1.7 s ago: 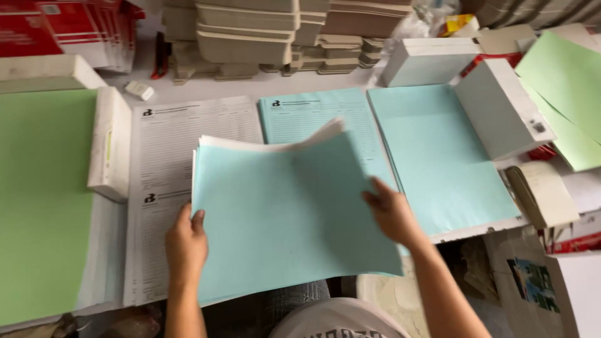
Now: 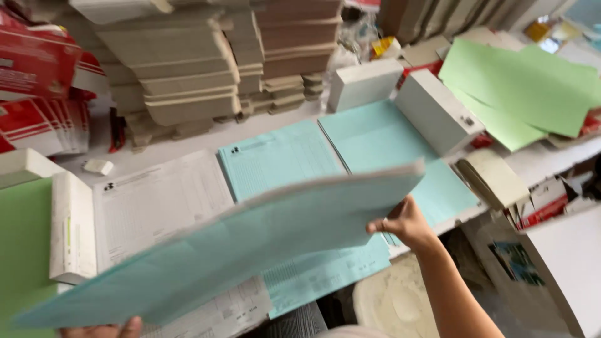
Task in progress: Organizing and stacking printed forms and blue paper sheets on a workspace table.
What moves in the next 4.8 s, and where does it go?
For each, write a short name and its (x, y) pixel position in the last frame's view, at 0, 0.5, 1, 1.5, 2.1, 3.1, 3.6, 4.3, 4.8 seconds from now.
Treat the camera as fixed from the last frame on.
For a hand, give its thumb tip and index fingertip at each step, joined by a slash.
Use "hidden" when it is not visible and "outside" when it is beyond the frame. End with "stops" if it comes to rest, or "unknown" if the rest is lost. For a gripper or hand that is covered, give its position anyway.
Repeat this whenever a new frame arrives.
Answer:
bundle of blue and white sheets: (244, 249) (277, 235) (290, 219) (312, 224) (329, 213) (395, 149) (360, 145) stops
white printed form: (169, 211) (169, 211) (169, 211) (169, 211) (169, 211) (169, 211) (169, 211) (169, 211) (146, 204)
right hand: (366, 222)/(364, 198) (363, 223)/(366, 214) (378, 202)/(384, 177) (371, 217)/(374, 193) (402, 231)/(400, 234) (443, 179)/(475, 173) (358, 251)/(349, 229) (221, 325)/(203, 291) (246, 236)/(219, 235)

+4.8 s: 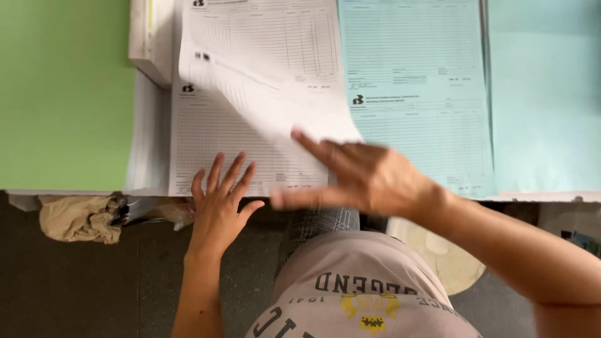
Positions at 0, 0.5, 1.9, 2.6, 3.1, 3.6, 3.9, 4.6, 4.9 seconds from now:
bundle of blue and white sheets: hidden (442, 105) (457, 48) (416, 106) (423, 108) (535, 82) (549, 38) (423, 92) (422, 95)
white printed form: (202, 136) (257, 106) (372, 138) hidden hidden hidden hidden hidden hidden
white printed form: hidden hidden (255, 101) (255, 101) (251, 115) (299, 103) (367, 102) (334, 163) hidden
left hand: (261, 204)/(249, 170) (253, 206)/(252, 200) (389, 210)/(393, 206) (369, 220)/(373, 203) (256, 214)/(255, 206) (361, 150)/(379, 129) (386, 196)/(397, 185) (412, 190)/(396, 184) (411, 174)/(409, 173)
right hand: (340, 154)/(311, 139) (449, 210)/(449, 202) (465, 130)/(475, 93) (442, 181)/(441, 176) (459, 169)/(466, 163) outside (514, 77)/(534, 75) (423, 185)/(412, 164) (419, 186)/(420, 173)

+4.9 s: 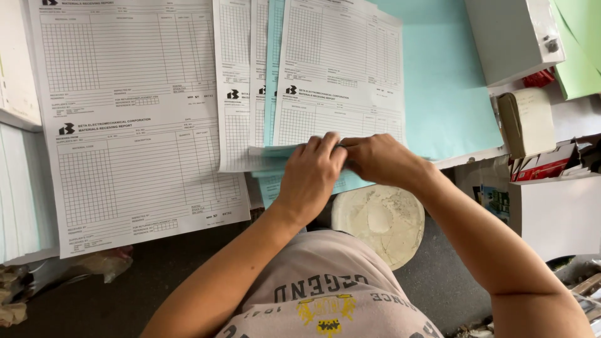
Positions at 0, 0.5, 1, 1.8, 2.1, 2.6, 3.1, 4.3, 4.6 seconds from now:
bundle of blue and white sheets: (329, 84) (345, 72) (360, 72) (310, 67) (305, 64) (356, 60) (323, 87) (386, 68) (404, 53)
white printed form: (136, 122) (137, 127) (126, 137) (271, 176) (282, 160) (276, 119) hidden hidden hidden
white printed form: hidden hidden hidden (138, 121) (138, 121) (138, 121) (138, 121) (143, 127) (234, 117)
left hand: (334, 166)/(331, 165) (188, 224)/(183, 217) (111, 205)/(109, 199) (335, 191)/(329, 185) (339, 195)/(328, 190) (337, 189)/(333, 182) (334, 177)/(332, 178) (141, 188)/(129, 156) (304, 188)/(315, 169)
right hand: (346, 175)/(345, 162) (390, 141)/(395, 132) (394, 135)/(406, 114) (317, 158)/(303, 149) (343, 140)/(321, 111) (372, 139)/(351, 105) (353, 180)/(340, 155) (427, 99)/(425, 79) (432, 53)/(420, 31)

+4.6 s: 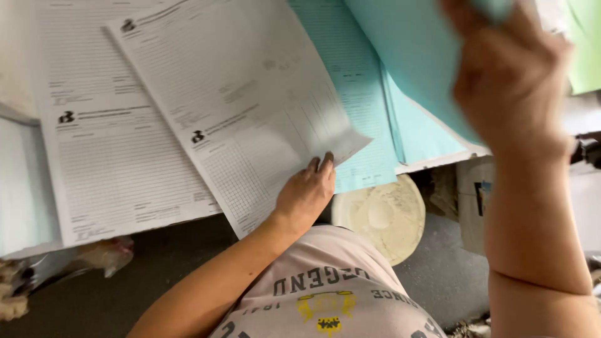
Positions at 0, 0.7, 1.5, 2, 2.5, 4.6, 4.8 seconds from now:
bundle of blue and white sheets: (423, 47) (318, 75) (342, 70) (447, 50) (315, 104) (409, 11) (289, 112)
white printed form: (113, 131) (113, 131) (160, 115) (219, 95) (237, 47) hidden hidden
white printed form: hidden hidden hidden (127, 151) (127, 151) (276, 103) (230, 26)
left hand: (312, 182)/(323, 163) (345, 173)/(340, 173) (188, 214)/(185, 210) (301, 159)/(311, 140) (337, 196)/(338, 193) (326, 175)/(335, 155) (330, 195)/(333, 197)
right hand: (452, 47)/(441, 23) (359, 175)/(346, 151) (413, 112)/(420, 107) (513, 33)/(525, 10) (345, 178)/(339, 174) (438, 85)/(440, 3) (324, 178)/(303, 157)

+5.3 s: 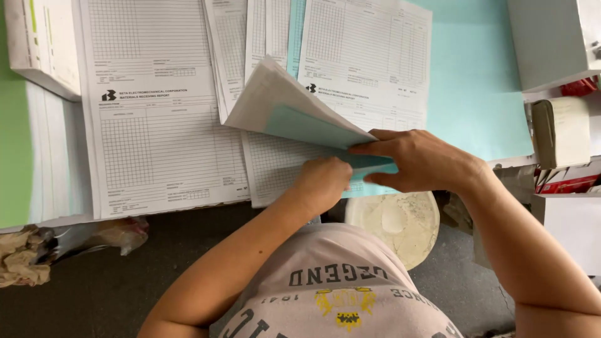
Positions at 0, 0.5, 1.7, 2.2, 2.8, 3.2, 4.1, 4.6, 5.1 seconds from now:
bundle of blue and white sheets: (338, 80) (372, 69) (410, 6) (336, 78) (358, 70) (362, 73) (335, 78) (316, 82) (326, 76)
white printed form: (160, 94) (160, 94) (287, 102) (280, 173) hidden hidden hidden hidden hidden
white printed form: hidden hidden (166, 96) (166, 96) (166, 96) (174, 104) (220, 70) (267, 207) hidden
left hand: (349, 186)/(342, 186) (244, 222)/(234, 181) (321, 192)/(331, 181) (355, 190)/(340, 186) (241, 221)/(232, 180) (205, 202)/(200, 196) (242, 144)/(254, 106) (333, 195)/(335, 189) (353, 167)/(349, 166)
right hand: (368, 177)/(353, 151) (420, 127)/(446, 133) (404, 88)/outside (362, 166)/(346, 160) (412, 127)/(426, 123) (419, 118)/(422, 106) unknown

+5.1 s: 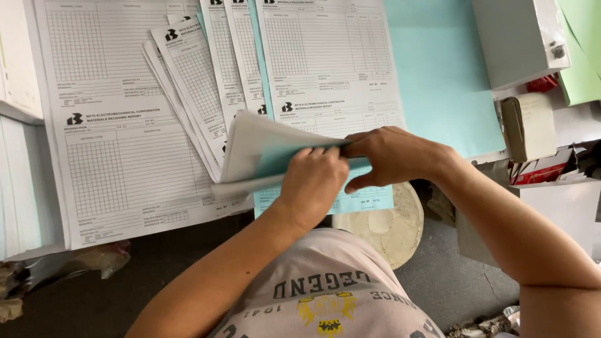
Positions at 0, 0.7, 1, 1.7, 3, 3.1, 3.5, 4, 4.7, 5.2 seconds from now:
bundle of blue and white sheets: (305, 94) (299, 35) (275, 100) (240, 81) (308, 130) (314, 165) (275, 150) (313, 131) (448, 94) (439, 88)
left hand: (338, 181)/(334, 180) (200, 110)/(134, 91) (90, 140)/(95, 104) (27, 231)/outside (69, 228)/(23, 223) (92, 230)/(54, 224) (114, 217)/(54, 188) (167, 140)/(128, 108) (320, 212)/(313, 160) (307, 175)/(304, 171)
right hand: (348, 183)/(338, 160) (341, 91)/(324, 8) outside (450, 119)/(501, 101) (423, 161)/(433, 151) (410, 179)/(419, 155) (411, 172)/(416, 164) (414, 158)/(412, 155) (472, 156)/(481, 153) (443, 137)/(457, 136)

